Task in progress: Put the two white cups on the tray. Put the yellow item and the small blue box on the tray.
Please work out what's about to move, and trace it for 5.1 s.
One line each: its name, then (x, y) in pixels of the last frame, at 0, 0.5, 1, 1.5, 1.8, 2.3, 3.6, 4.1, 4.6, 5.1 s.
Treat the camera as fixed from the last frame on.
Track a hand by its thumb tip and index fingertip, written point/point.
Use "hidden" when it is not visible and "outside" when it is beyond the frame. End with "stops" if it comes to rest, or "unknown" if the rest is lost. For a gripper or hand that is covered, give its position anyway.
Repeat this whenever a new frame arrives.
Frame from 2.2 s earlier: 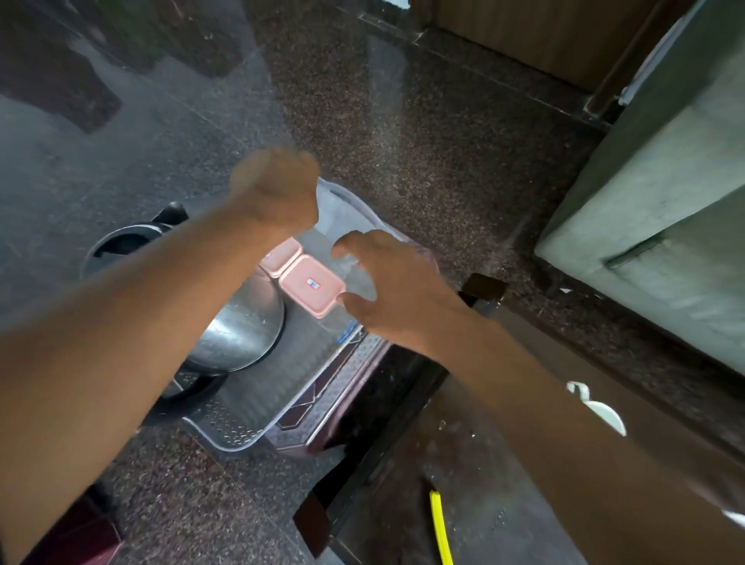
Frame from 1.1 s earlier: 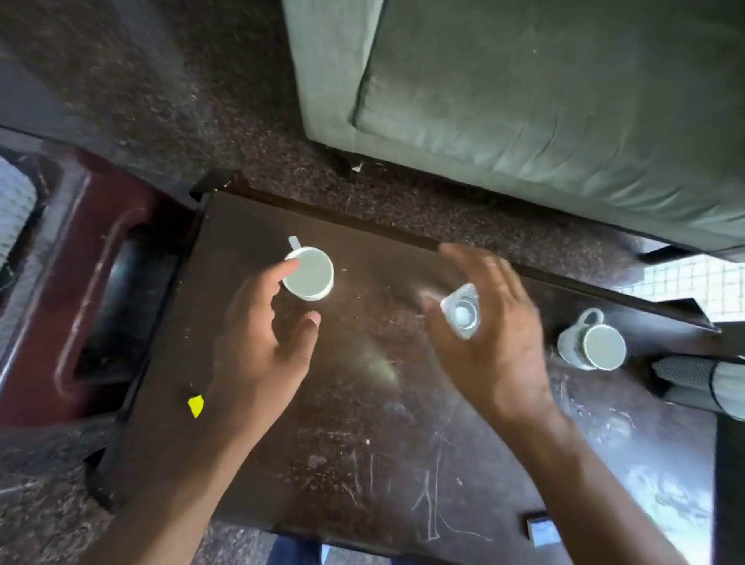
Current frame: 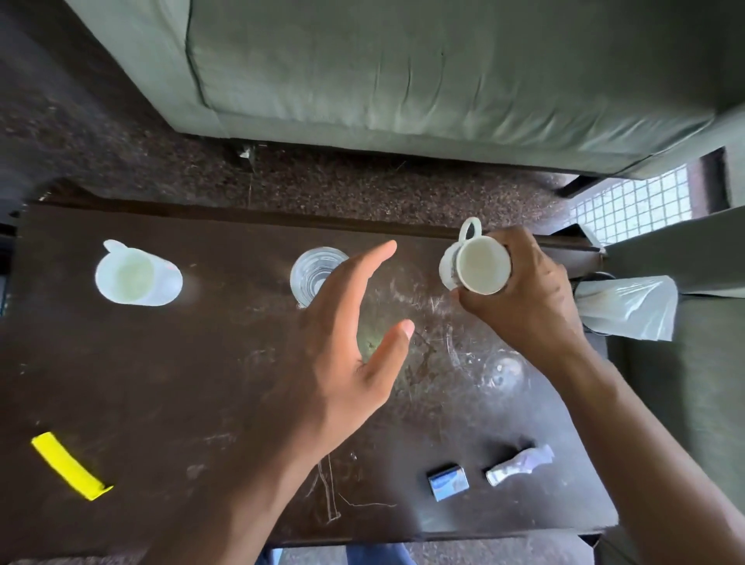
white cup with patterned sides: (477, 263) (120, 265) outside outside outside outside outside outside stops
plain white cup: (137, 276) (137, 276) (137, 276) (143, 276) outside outside outside outside stops
yellow plastic clip: (70, 466) (70, 466) (70, 466) (70, 466) (70, 466) (70, 466) (70, 466) (70, 466) (70, 466) (74, 448)
left hand: (402, 320)/(388, 247) (219, 317)/(143, 222) outside outside outside outside outside outside (59, 474)/(26, 446) (81, 442)/(56, 440)
right hand: (457, 294)/(487, 251) (139, 319)/(160, 228) (28, 293)/(57, 230) (123, 311)/(136, 252) outside outside outside outside (115, 433)/(102, 397) (171, 466)/(161, 429)

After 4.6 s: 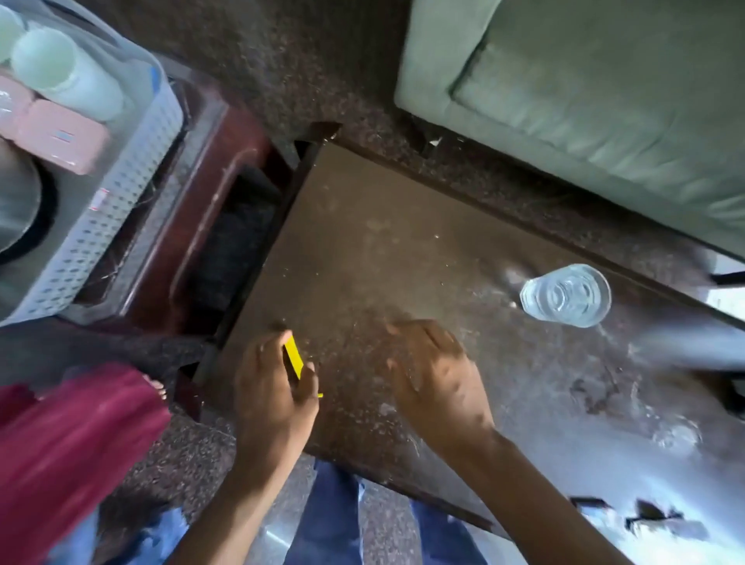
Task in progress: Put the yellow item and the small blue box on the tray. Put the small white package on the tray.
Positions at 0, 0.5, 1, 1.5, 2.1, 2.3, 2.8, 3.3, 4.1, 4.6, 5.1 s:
yellow plastic clip: (296, 359) (302, 353) (444, 393) (538, 455) (536, 438) (497, 401) (242, 184) (93, 139) (129, 146) (127, 166) (127, 166)
small blue box: (594, 511) (594, 511) (594, 511) (587, 517) (612, 472) (561, 400) (308, 183) (113, 75) (137, 115) (153, 117) (153, 117)
left hand: (309, 371)/(290, 338) (310, 351)/(294, 341) (459, 381)/(463, 365) (558, 453)/(574, 444) (560, 430)/(573, 414) (525, 382)/(525, 364) (257, 191)/(255, 170) (95, 136)/(94, 140) (93, 142)/(99, 130) (342, 258)/(302, 195) (541, 520)/(560, 427)
right hand: (396, 361)/(389, 327) (397, 402)/(390, 368) (500, 436)/(494, 396) (604, 544)/(590, 503) (619, 481)/(609, 453) (568, 420)/(564, 384) (298, 229)/(293, 147) (73, 96)/(97, 52) (126, 104)/(110, 86) (340, 165)/(335, 138) (639, 457)/(653, 418)

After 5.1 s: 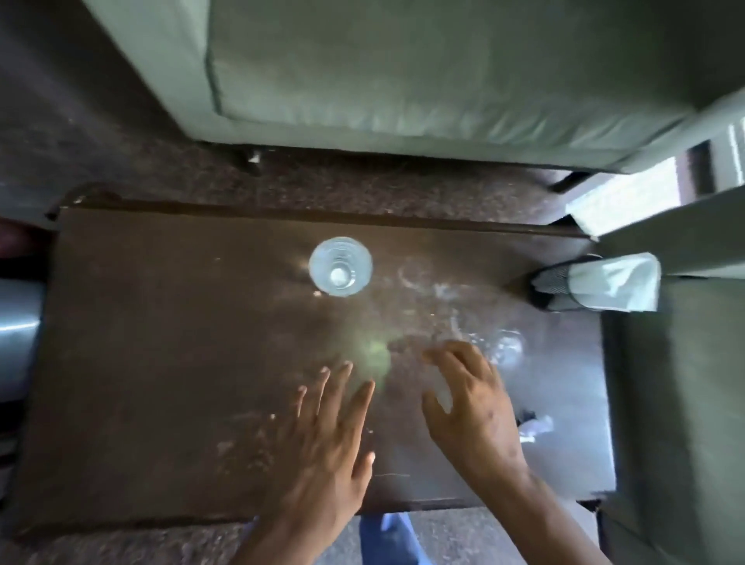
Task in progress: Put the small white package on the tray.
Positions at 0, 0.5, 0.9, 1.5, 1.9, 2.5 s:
small crumpled white package: (534, 428) (534, 428) (537, 436) (383, 372) outside outside
left hand: (375, 486)/(371, 390) (429, 457)/(441, 376) (421, 453)/(439, 376) (373, 383)/(354, 337) (140, 371)/(112, 303) outside
right hand: (424, 390)/(420, 350) (520, 469)/(505, 413) (520, 444)/(519, 433) (382, 381)/(395, 373) (106, 319)/(125, 333) outside

